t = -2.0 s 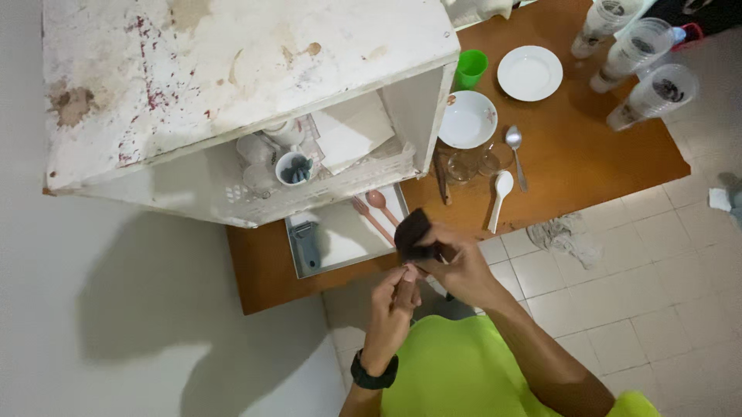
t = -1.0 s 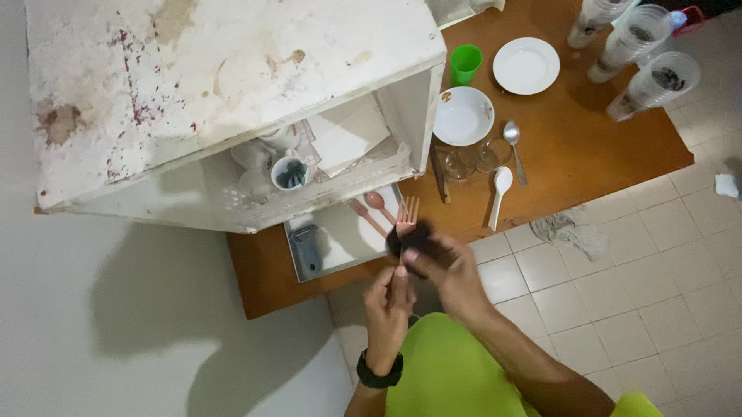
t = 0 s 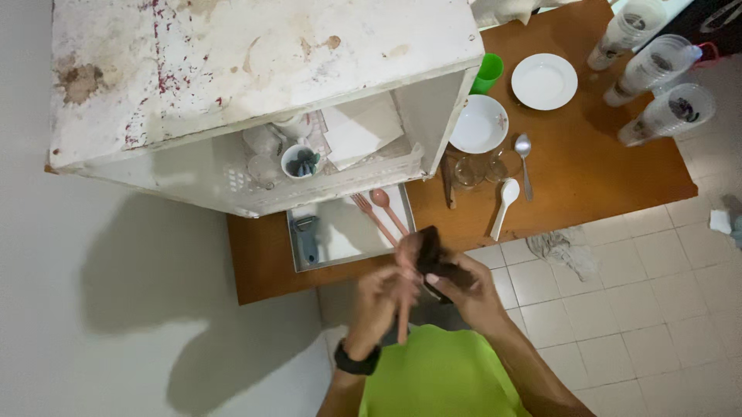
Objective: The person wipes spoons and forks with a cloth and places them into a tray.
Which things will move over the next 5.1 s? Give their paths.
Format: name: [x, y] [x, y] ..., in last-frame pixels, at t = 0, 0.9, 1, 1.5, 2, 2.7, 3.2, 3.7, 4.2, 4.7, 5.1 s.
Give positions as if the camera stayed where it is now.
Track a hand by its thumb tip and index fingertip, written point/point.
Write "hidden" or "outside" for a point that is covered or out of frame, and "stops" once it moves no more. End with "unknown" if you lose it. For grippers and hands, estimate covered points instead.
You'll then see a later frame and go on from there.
dark cloth: [434, 259] [439, 213] [439, 213] [439, 213] [439, 213] [439, 213] [439, 213] [439, 213] [439, 213] [439, 213] [435, 207]
pink plastic fork: [405, 290] [374, 247] [372, 246] [379, 231] [376, 227] [379, 221] stops
metal spoon: [525, 163] [525, 163] [525, 163] [525, 163] [525, 163] [525, 163] [525, 163] [542, 169] [530, 214] [419, 262] [382, 274]
left hand: [405, 275]/[416, 277] [372, 242]/[380, 249] [372, 241]/[380, 247] [371, 237]/[369, 234] [375, 237]/[372, 230] [435, 242]/[433, 239] [518, 226]/[516, 225] [509, 223]/[503, 222] [490, 224]/[489, 227] [410, 254]/[416, 254] [377, 264]/[386, 270]
right hand: [430, 277]/[433, 276] [388, 258]/[388, 246] [382, 260]/[384, 252] [391, 249]/[392, 244] [388, 248]/[390, 239] [518, 225]/[525, 220] [533, 175]/[540, 174] [541, 180]/[544, 184] [530, 225]/[536, 222] [430, 255]/[433, 251] [434, 235]/[433, 217]

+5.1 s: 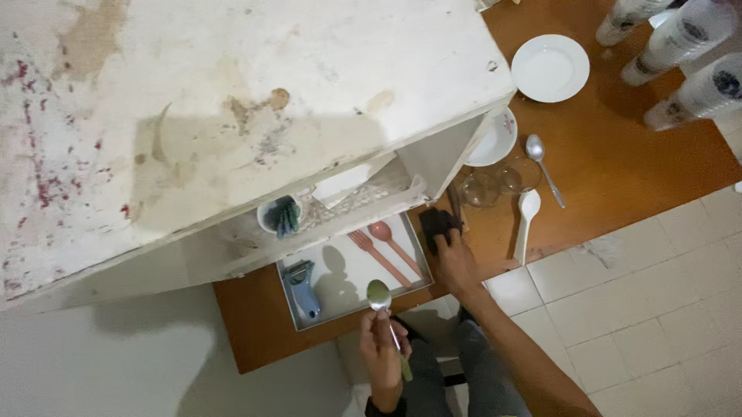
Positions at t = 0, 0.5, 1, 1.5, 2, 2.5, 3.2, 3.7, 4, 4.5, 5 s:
dark cloth: [438, 227] [431, 304] [430, 325] [437, 359] [436, 315] [446, 334] [439, 337] [427, 332] [433, 356] [446, 403] [458, 320]
metal spoon: [388, 324] [395, 325] [378, 328] [430, 388] [423, 360] [431, 363] [432, 357] [434, 307] [422, 336] [395, 332] [432, 335]
left hand: [381, 312]/[393, 315] [410, 317]/[413, 314] [379, 316]/[393, 315] [426, 345]/[432, 370] [433, 363]/[430, 382] [435, 376]/[432, 361] [444, 362]/[452, 358] [436, 356]/[439, 361] [397, 344]/[401, 324] [390, 334]/[418, 327] [436, 351]/[456, 356]
right hand: [441, 258]/[437, 238] [450, 294]/[444, 285] [455, 325]/[450, 321] [439, 390]/[442, 359] [455, 332]/[455, 323] [462, 332]/[454, 327] [455, 346]/[455, 327] [449, 343]/[437, 351] [457, 349]/[446, 341] [443, 392]/[429, 370] [479, 333]/[460, 323]

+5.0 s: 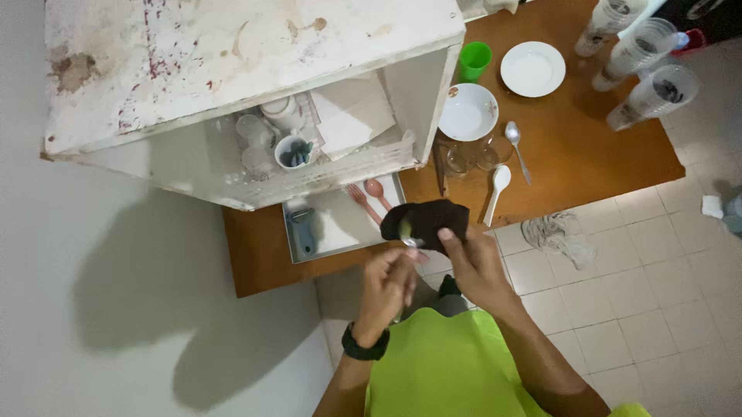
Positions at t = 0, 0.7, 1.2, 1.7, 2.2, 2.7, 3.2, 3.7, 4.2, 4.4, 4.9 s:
dark cloth: [429, 222] [442, 228] [435, 232] [437, 233] [412, 271] [455, 221] [411, 238] [409, 238] [432, 236] [433, 203] [434, 201]
metal spoon: [410, 246] [429, 257] [421, 257] [421, 255] [399, 234] [398, 258] [404, 269] [407, 260] [352, 249] [362, 255] [358, 232]
left hand: [411, 253]/[426, 262] [428, 266]/[432, 277] [422, 270]/[431, 276] [422, 266]/[429, 269] [396, 238]/[406, 237] [397, 248]/[407, 247] [419, 263]/[418, 277] [398, 248]/[406, 241] [339, 243]/[346, 240] [351, 246]/[357, 242] [356, 227]/[361, 233]
right hand: [443, 231]/[431, 227] [437, 228]/[438, 243] [424, 243]/[419, 263] [422, 243]/[431, 273] [413, 267]/[419, 277] [450, 235]/[445, 219] [418, 248]/[408, 224] [432, 238]/[432, 231] [439, 236]/[437, 219] [433, 217]/[446, 198] [367, 246]/[365, 240]

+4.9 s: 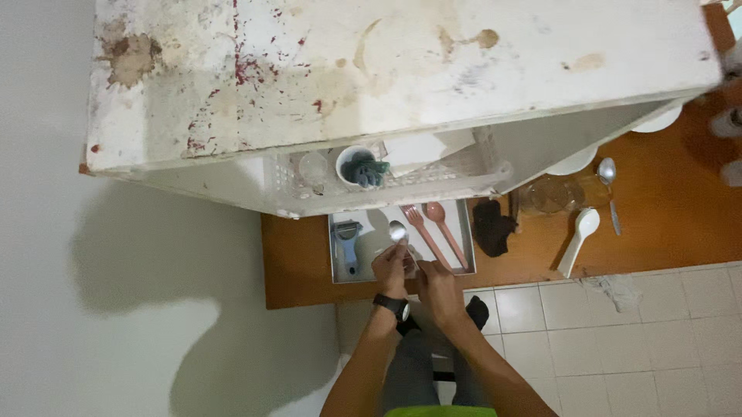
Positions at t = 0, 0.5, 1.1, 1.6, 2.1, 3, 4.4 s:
dark cloth: [493, 227] [493, 227] [493, 227] [493, 227] [493, 227] [493, 227] [496, 276]
metal spoon: [409, 253] [406, 237] [401, 232] stops
metal spoon: [611, 193] [611, 193] [611, 193] [611, 193] [627, 187] [599, 275] [467, 300]
left hand: [404, 243]/[408, 249] [407, 247]/[401, 237] [404, 251]/[404, 240] [509, 275]/[505, 269] [588, 260]/[582, 259] [584, 271]/[585, 269] [473, 285]/[481, 290]
right hand: [421, 271]/[419, 264] [417, 262]/[417, 252] [413, 286]/[418, 256] [604, 257]/[607, 251] [615, 199]/[624, 193] [580, 283]/[586, 279] [529, 277]/[529, 264]

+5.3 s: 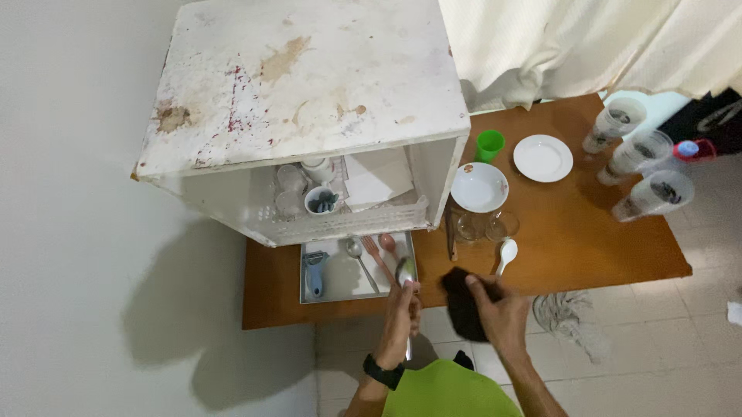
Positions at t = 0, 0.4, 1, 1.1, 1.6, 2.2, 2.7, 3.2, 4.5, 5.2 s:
dark cloth: [467, 303] [429, 293] [446, 296] [438, 295] [441, 290] [429, 292] [448, 278] [449, 290] [446, 292] [435, 300]
metal spoon: [408, 303] [419, 316] [429, 314] [425, 311] [428, 298] [420, 311] [438, 305] [463, 276] [435, 308] [443, 285]
left hand: [406, 285]/[419, 290] [428, 310]/[425, 330] [431, 313]/[431, 315] [427, 311]/[428, 320] [424, 302]/[423, 311] [428, 309]/[422, 322] [433, 313]/[441, 318] [410, 292]/[413, 294] [439, 312]/[439, 324] [431, 315]/[435, 328]
right hand: [471, 283]/[473, 283] [440, 293]/[439, 274] [444, 291]/[442, 280] [447, 290]/[447, 278] [446, 291]/[439, 287] [446, 286]/[441, 285] [453, 284]/[446, 292] [452, 294]/[446, 292] [446, 289]/[446, 285] [447, 289]/[439, 297]

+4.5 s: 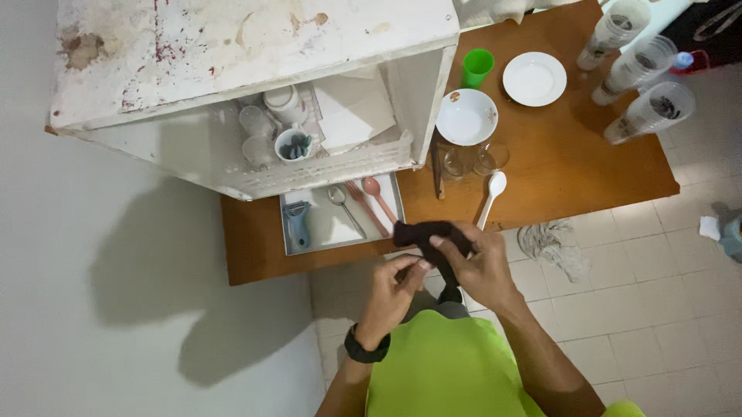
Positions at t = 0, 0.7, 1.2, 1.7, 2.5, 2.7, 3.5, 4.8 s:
dark cloth: [434, 242] [419, 251] [428, 267] [449, 258] [390, 259] [407, 228] [418, 201] [418, 201]
metal spoon: [422, 262] [429, 235] [429, 240] [385, 266] [381, 283] [363, 272] [344, 229] [350, 215]
left hand: [426, 263]/[427, 276] [419, 267]/[423, 280] [396, 254]/[396, 242] [381, 256]/[393, 257] [384, 282]/[387, 297] [364, 276]/[375, 284] [345, 226]/[352, 229] [377, 233]/[377, 226]
right hand: [434, 240]/[433, 235] [434, 240]/[426, 248] [438, 257]/[431, 252] [452, 254]/[444, 252] [397, 272]/[381, 259] [405, 229]/[403, 222] [348, 244]/[352, 241] [436, 238]/[439, 231]

